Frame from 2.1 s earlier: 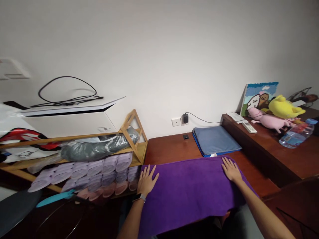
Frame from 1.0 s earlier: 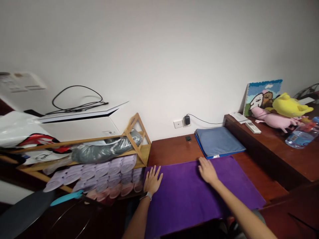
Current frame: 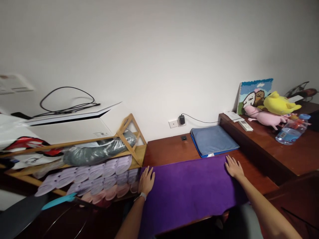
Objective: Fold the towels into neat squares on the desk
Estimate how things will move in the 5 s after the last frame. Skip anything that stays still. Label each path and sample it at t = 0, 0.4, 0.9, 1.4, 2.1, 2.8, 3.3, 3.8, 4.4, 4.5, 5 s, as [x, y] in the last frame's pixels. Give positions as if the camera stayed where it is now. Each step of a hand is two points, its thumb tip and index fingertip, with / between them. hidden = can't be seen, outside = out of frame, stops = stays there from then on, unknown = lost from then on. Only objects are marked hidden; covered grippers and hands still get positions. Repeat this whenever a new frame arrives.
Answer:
purple towel: [190, 191] [190, 191] [190, 191] [190, 191] [190, 191] [191, 180] [190, 186] [193, 193] [155, 215] [151, 215] [151, 212]
left hand: [153, 173]/[152, 168] [165, 173]/[165, 166] [153, 174]/[152, 167] [167, 190]/[168, 180] [166, 195]/[167, 189] unknown
right hand: [226, 162]/[227, 156] [201, 168]/[200, 161] [226, 161]/[227, 155] [197, 187]/[195, 176] [233, 159]/[230, 156] [225, 153]/[224, 153] [226, 154]/[225, 154] [224, 151]/[222, 152] [147, 169]/[145, 170] [144, 175]/[143, 175] [145, 174]/[144, 174]

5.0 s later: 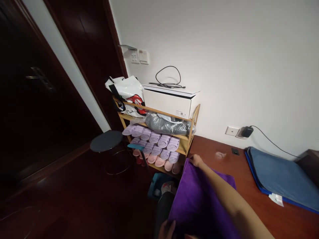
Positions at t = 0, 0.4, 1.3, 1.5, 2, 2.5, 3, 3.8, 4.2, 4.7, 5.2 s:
purple towel: [199, 202] [206, 205] hidden [284, 238] [246, 208] stops
right hand: [189, 160]/[188, 160] [197, 158]/[197, 152] outside [309, 173]/[294, 170] [249, 218]/[248, 204] [250, 220]/[251, 206] [239, 203]/[238, 191] [244, 196]/[245, 187] [243, 188]/[244, 179] [246, 185]/[247, 177] [234, 179]/[235, 171]

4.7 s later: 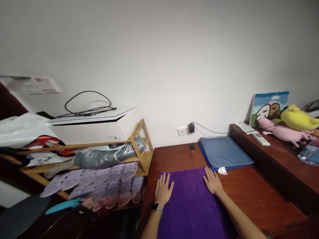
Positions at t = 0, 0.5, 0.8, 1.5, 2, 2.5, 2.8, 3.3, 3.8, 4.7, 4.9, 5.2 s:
left hand: [171, 183]/[167, 175] [180, 181]/[178, 172] [171, 180]/[168, 172] [179, 180]/[178, 172] [172, 194]/[169, 183] [171, 207]/[170, 195] [185, 222]/[185, 205] [181, 231]/[180, 211] [173, 238]/[172, 218] outside/[186, 223] outside/[191, 223] outside/[179, 226]
right hand: [204, 177]/[205, 169] [194, 178]/[195, 169] [202, 175]/[202, 167] [196, 174]/[197, 166] [204, 185]/[205, 175] [207, 198]/[207, 186] [196, 218]/[195, 200] [203, 225]/[201, 205] [221, 227]/[220, 207] [217, 238]/[216, 216] [208, 236]/[208, 214] [219, 236]/[222, 215]

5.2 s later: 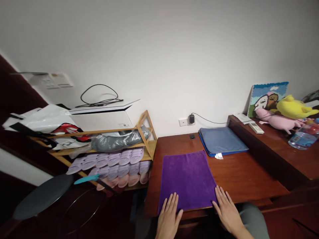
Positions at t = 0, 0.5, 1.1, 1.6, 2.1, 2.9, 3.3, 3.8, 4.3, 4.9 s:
left hand: [180, 210]/[179, 195] [178, 208]/[176, 192] [188, 204]/[187, 189] [188, 191]/[186, 177] [176, 185]/[172, 175] [185, 170]/[183, 162] [173, 167]/[169, 160] [170, 160]/[167, 154] [179, 175]/[178, 167] [182, 192]/[180, 180]
right hand: [212, 203]/[215, 188] [207, 200]/[208, 185] [199, 194]/[199, 181] [196, 185]/[195, 174] [204, 179]/[206, 170] [194, 165]/[195, 158] [197, 162]/[199, 155] [196, 157]/[198, 151] [200, 172]/[202, 164] [200, 189]/[200, 177]

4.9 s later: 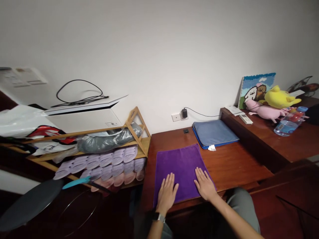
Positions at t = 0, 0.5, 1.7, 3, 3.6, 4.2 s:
purple towel: [181, 173] [181, 173] [181, 173] [217, 201] [217, 115] [212, 132]
left hand: [177, 185]/[175, 174] [189, 194]/[187, 179] [170, 205]/[167, 191] [152, 189]/[158, 191] [196, 109]/[198, 109] [202, 145]/[204, 145]
right hand: [194, 180]/[194, 169] [193, 186]/[193, 174] [206, 194]/[204, 179] [289, 171]/[280, 161] [245, 101]/[242, 100] [238, 140]/[233, 139]

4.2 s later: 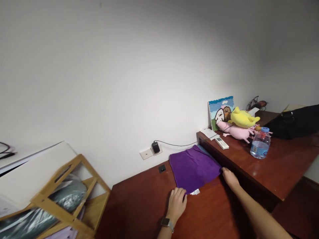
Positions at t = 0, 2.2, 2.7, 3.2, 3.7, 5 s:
purple towel: [194, 168] outside stops
left hand: [184, 194]/[187, 192] outside [163, 211]/[158, 204] [169, 208]/[167, 200] [167, 205]/[169, 197] outside/[146, 231]
right hand: [225, 172]/[220, 170] [189, 230]/[190, 211] [197, 193]/[197, 183] [184, 198]/[184, 188] [188, 188]/[186, 182] [209, 206]/[208, 192]

